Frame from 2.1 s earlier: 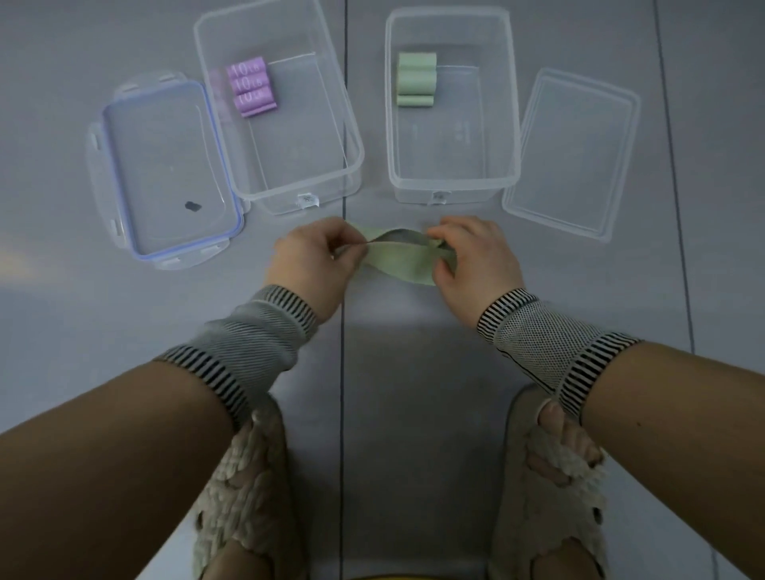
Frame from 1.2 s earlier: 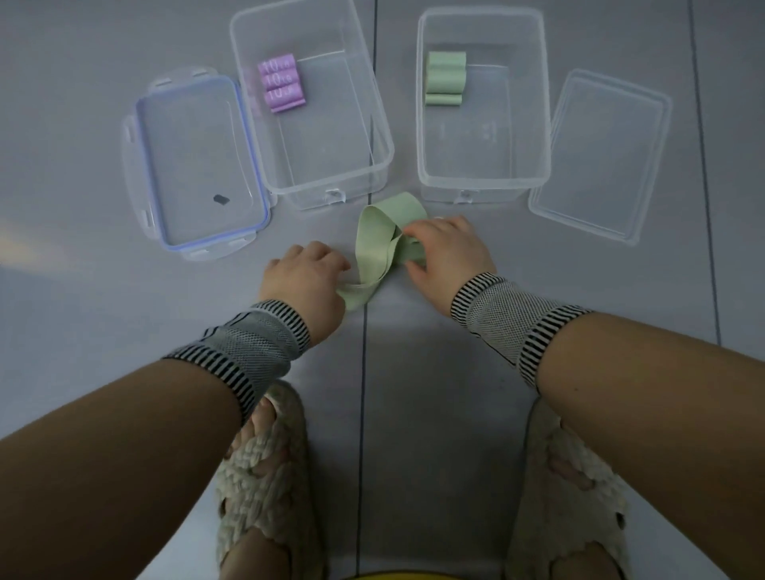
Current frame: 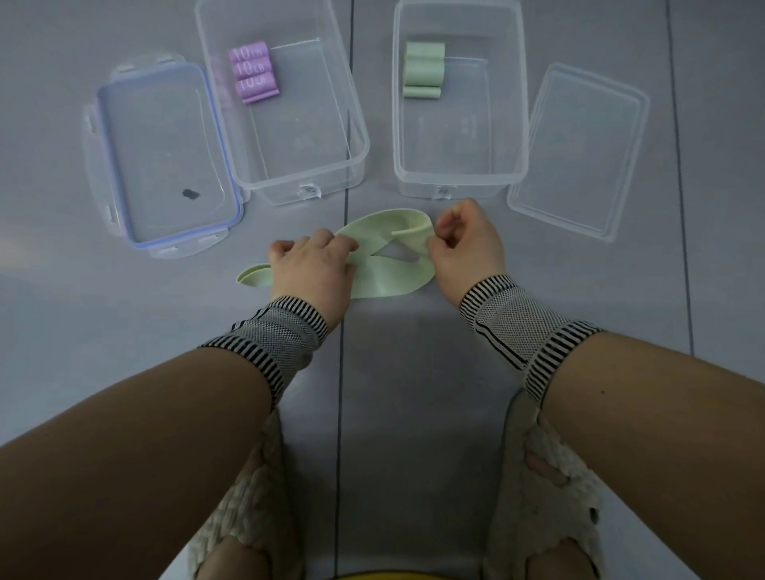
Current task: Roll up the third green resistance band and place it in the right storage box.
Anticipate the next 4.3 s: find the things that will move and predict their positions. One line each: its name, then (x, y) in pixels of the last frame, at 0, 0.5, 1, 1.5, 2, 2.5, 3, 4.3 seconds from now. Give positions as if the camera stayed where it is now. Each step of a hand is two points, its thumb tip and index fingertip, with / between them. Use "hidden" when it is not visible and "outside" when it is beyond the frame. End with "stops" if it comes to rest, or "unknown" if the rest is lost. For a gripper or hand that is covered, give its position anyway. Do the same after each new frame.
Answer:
light green resistance band: (365, 261) (364, 255) (366, 258) (371, 260) (367, 250) (394, 261) (379, 286) (455, 244)
left hand: (347, 257)/(350, 238) (343, 248)/(347, 235) (355, 266)/(354, 237) (365, 275)/(346, 239) (342, 266)/(339, 235) (347, 272)/(366, 254) (302, 285)/(303, 259) (428, 131)/(425, 136)
right hand: (435, 240)/(440, 230) (430, 246)/(421, 223) (420, 234)/(422, 230) (456, 214)/(453, 211) (471, 221)/(467, 216) (490, 231)/(484, 231) (454, 263)/(448, 234) (434, 180)/(440, 175)

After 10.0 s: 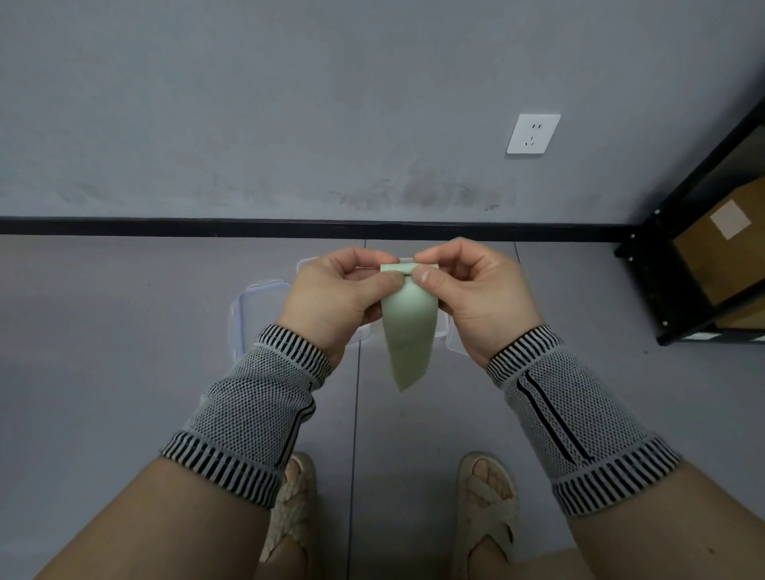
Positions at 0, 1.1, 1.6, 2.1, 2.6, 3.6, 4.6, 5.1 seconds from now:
light green resistance band: (409, 317) (403, 321) (395, 313) (421, 299) (403, 306) (380, 315) (370, 295) (373, 304)
left hand: (401, 277)/(398, 265) (397, 271)/(395, 262) (392, 279)/(392, 262) (412, 280)/(414, 260) (383, 271)/(401, 257) (390, 276)/(388, 258) (384, 271)/(371, 266) (388, 277)/(366, 273)
right hand: (412, 274)/(416, 263) (415, 270)/(418, 257) (408, 267)/(410, 257) (422, 252)/(428, 253) (416, 263)/(425, 258) (398, 295)/(411, 286) (395, 291)/(398, 282) (390, 298)/(406, 287)

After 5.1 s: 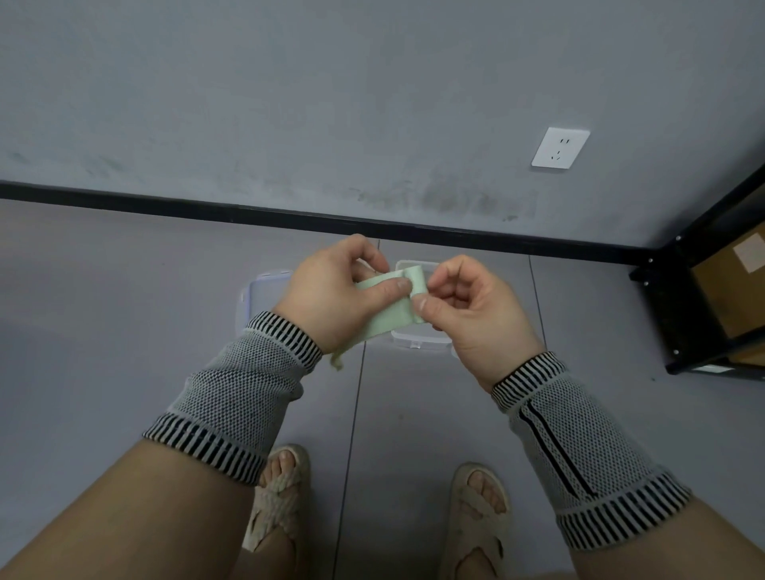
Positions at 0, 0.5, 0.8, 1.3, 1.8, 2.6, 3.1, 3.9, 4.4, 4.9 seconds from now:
light green resistance band: (392, 305) (384, 300) (382, 304) (389, 305) (394, 300) (401, 287) (395, 296) stops
left hand: (410, 279)/(387, 273) (395, 275)/(389, 271) (400, 283)/(392, 276) (408, 286)/(391, 279) (397, 272)/(389, 278) (384, 264)/(410, 249) (391, 270)/(409, 255) (405, 270)/(408, 267) (392, 275)/(402, 264) (414, 271)/(407, 266)
right hand: (409, 300)/(427, 291) (400, 318)/(401, 255) (400, 319)/(401, 255) (410, 307)/(400, 264) (411, 301)/(408, 259) (431, 290)/(426, 247) (410, 300)/(413, 259) (415, 287)/(411, 245) (425, 282)/(416, 247) (409, 287)/(412, 258)

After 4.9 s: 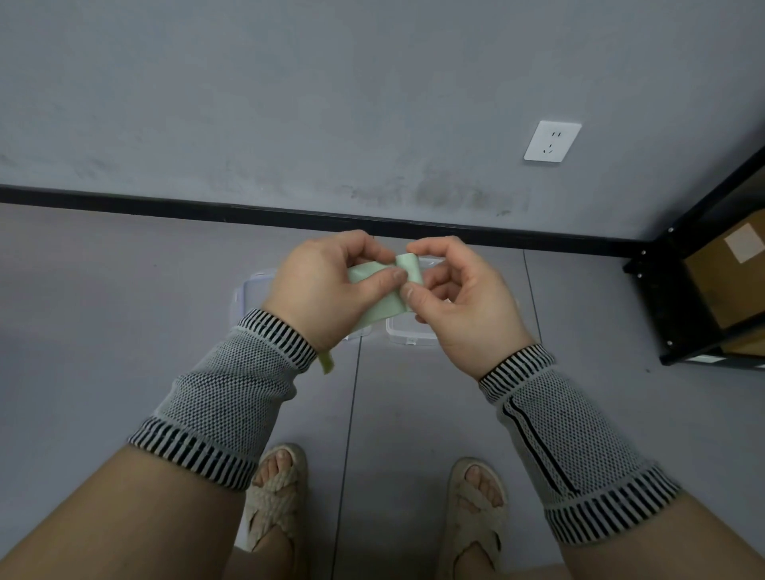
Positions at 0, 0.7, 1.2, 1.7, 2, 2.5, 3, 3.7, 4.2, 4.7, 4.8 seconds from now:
light green resistance band: (386, 295) (384, 291) (382, 293) (384, 290) (383, 292) (378, 292) (377, 297) (380, 297) (401, 280) stops
left hand: (404, 267)/(397, 262) (392, 266)/(389, 258) (384, 261)/(388, 269) (387, 262)/(403, 251) (400, 263)/(399, 256) (386, 266)/(387, 259) (398, 261)/(389, 257) (389, 258)/(391, 254) (379, 261)/(398, 252) (377, 264)/(372, 265) (377, 264)/(371, 265)
right hand: (399, 283)/(401, 254) (415, 276)/(408, 228) (410, 283)/(403, 242) (409, 283)/(405, 244) (396, 289)/(399, 245) (395, 305)/(394, 244) (391, 303)/(387, 243) (409, 278)/(403, 250) (441, 259)/(422, 246) stops

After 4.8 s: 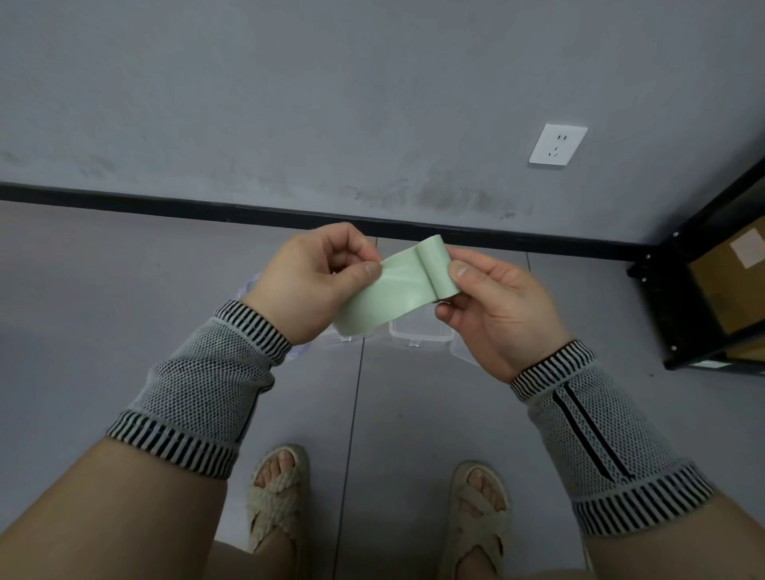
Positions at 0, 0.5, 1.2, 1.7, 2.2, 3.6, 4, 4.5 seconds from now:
light green resistance band: (403, 285) (393, 293) (391, 295) (393, 298) (390, 295) (395, 288) (395, 300) (400, 289)
left hand: (385, 268)/(379, 268) (392, 269)/(388, 266) (393, 271)/(389, 266) (407, 272)/(400, 262) (397, 272)/(398, 259) (411, 271)/(409, 257) (407, 284)/(397, 267) (387, 264)/(377, 246)
right hand: (445, 266)/(425, 250) (420, 279)/(415, 257) (413, 277)/(416, 263) (396, 287)/(417, 263) (416, 281)/(419, 259) (401, 283)/(419, 254) (388, 333)/(395, 247) (394, 326)/(409, 264)

